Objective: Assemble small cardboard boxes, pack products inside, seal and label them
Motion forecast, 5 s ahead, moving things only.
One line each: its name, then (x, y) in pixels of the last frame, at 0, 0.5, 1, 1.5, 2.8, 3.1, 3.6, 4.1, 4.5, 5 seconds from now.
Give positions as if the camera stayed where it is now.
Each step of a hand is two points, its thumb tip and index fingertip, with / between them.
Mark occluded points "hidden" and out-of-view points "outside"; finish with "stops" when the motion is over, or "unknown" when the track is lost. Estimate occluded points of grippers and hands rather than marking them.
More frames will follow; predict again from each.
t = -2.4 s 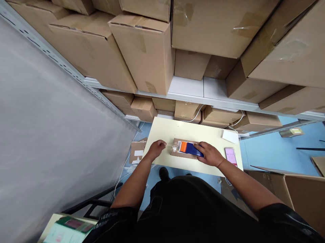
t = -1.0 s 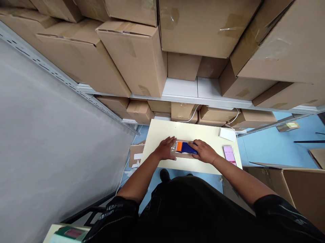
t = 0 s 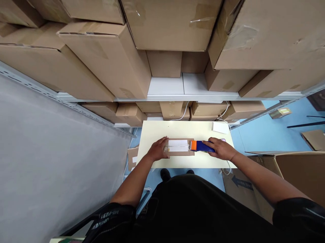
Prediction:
blue and orange tape dispenser: (201, 146) (209, 146) (206, 147) (204, 146) (200, 147) (199, 146) (197, 147) (200, 163) (204, 162) (210, 152)
right hand: (209, 151)/(202, 141) (218, 152)/(210, 143) (211, 152)/(205, 144) (209, 151)/(202, 143) (202, 152)/(197, 146) (201, 151)/(197, 146) (201, 153)/(197, 149) (200, 167)/(199, 162) (203, 164)/(201, 153) (210, 152)/(213, 148)

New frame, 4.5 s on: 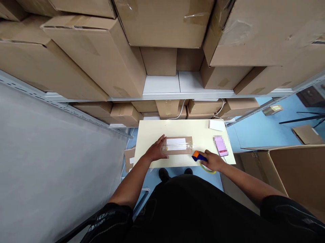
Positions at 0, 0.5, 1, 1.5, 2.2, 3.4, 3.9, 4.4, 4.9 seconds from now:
blue and orange tape dispenser: (202, 159) (208, 149) (196, 141) (196, 142) (197, 147) (196, 150) (200, 153) (203, 155) (202, 159)
left hand: (168, 158)/(167, 137) (168, 158)/(167, 137) (168, 158)/(167, 138) (168, 158)/(167, 138) (167, 155)/(162, 146) (166, 148)/(166, 150) (188, 142)/(187, 147) (199, 146)/(197, 149) (197, 147)/(197, 148)
right hand: (201, 161)/(198, 151) (207, 149)/(211, 145) (193, 142)/(199, 140) (193, 145)/(199, 139) (199, 147)/(201, 142) (202, 151)/(195, 143) (205, 160)/(201, 143) (205, 162)/(205, 147) (205, 162)/(205, 148)

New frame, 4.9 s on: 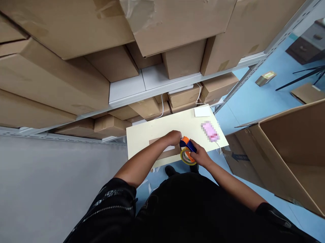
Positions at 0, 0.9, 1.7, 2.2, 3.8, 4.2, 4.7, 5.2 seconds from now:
small cardboard box with white labels: (165, 148) (165, 148) (165, 148) hidden (167, 142) (170, 138) (173, 137) (172, 136)
blue and orange tape dispenser: (188, 151) (190, 164) (187, 163) (186, 164) hidden (184, 168) (187, 167) (189, 164)
left hand: (180, 141)/(180, 142) (178, 136)/(179, 134) (175, 133)/(178, 129) unknown
right hand: (191, 153)/(190, 139) (190, 158)/(190, 154) (186, 157)/(186, 153) (185, 157)/(186, 153) unknown

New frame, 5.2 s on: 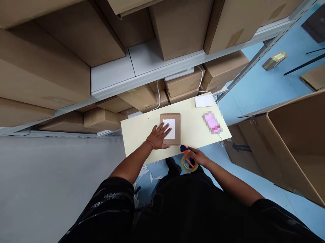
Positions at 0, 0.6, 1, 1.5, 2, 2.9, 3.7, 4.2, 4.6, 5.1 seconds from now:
blue and orange tape dispenser: (188, 159) (192, 158) (193, 166) (186, 161) (184, 163) (178, 160) (182, 158) (192, 146) (192, 147) (193, 143)
left hand: (168, 146)/(171, 128) (173, 144)/(171, 127) (176, 143)/(171, 127) (180, 144)/(172, 128) (180, 145)/(173, 128) (179, 146)/(174, 128) (167, 144)/(172, 132) (179, 141)/(171, 131) (174, 142)/(176, 125) unknown
right hand: (188, 150)/(187, 147) (193, 150)/(191, 147) (193, 158)/(190, 154) (185, 152)/(184, 148) (185, 156)/(184, 151) (181, 154)/(180, 149) (183, 151)/(183, 146) (192, 138)/(190, 136) (191, 138)/(190, 136) (195, 135)/(192, 134)

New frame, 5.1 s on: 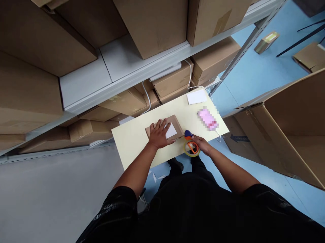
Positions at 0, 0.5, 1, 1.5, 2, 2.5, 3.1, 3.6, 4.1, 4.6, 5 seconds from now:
small cardboard box with white labels: (164, 131) (165, 127) (166, 127) (171, 128) (171, 130) (167, 128) (169, 132) stops
blue and orange tape dispenser: (191, 144) (190, 155) (182, 155) (178, 163) (180, 165) (188, 157) (193, 153) (194, 154) (194, 163) (181, 167) (188, 154)
right hand: (191, 136)/(189, 135) (193, 148)/(190, 144) (185, 148)/(185, 142) (178, 157)/(178, 151) (180, 157)/(179, 151) (190, 149)/(189, 143) (193, 145)/(192, 140) (195, 147)/(193, 142) (185, 163)/(183, 156) (176, 166)/(173, 158) unknown

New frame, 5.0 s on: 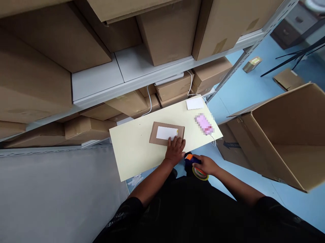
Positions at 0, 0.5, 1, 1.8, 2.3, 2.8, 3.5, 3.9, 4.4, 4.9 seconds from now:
small cardboard box with white labels: (167, 134) (167, 135) (167, 137) (166, 141) (164, 145) (163, 146) (162, 148) (162, 148) (159, 143) (162, 145)
blue and orange tape dispenser: (186, 155) (194, 140) (191, 137) (185, 133) (184, 132) (184, 131) (186, 126) (187, 129) stops
left hand: (183, 152)/(186, 140) (180, 147)/(186, 138) (168, 146)/(167, 137) (154, 149)/(151, 145) (153, 153)/(149, 146) (152, 155)/(149, 147) (151, 157)/(147, 150) (151, 154)/(148, 148) (150, 157)/(143, 149) (152, 160)/(147, 153)

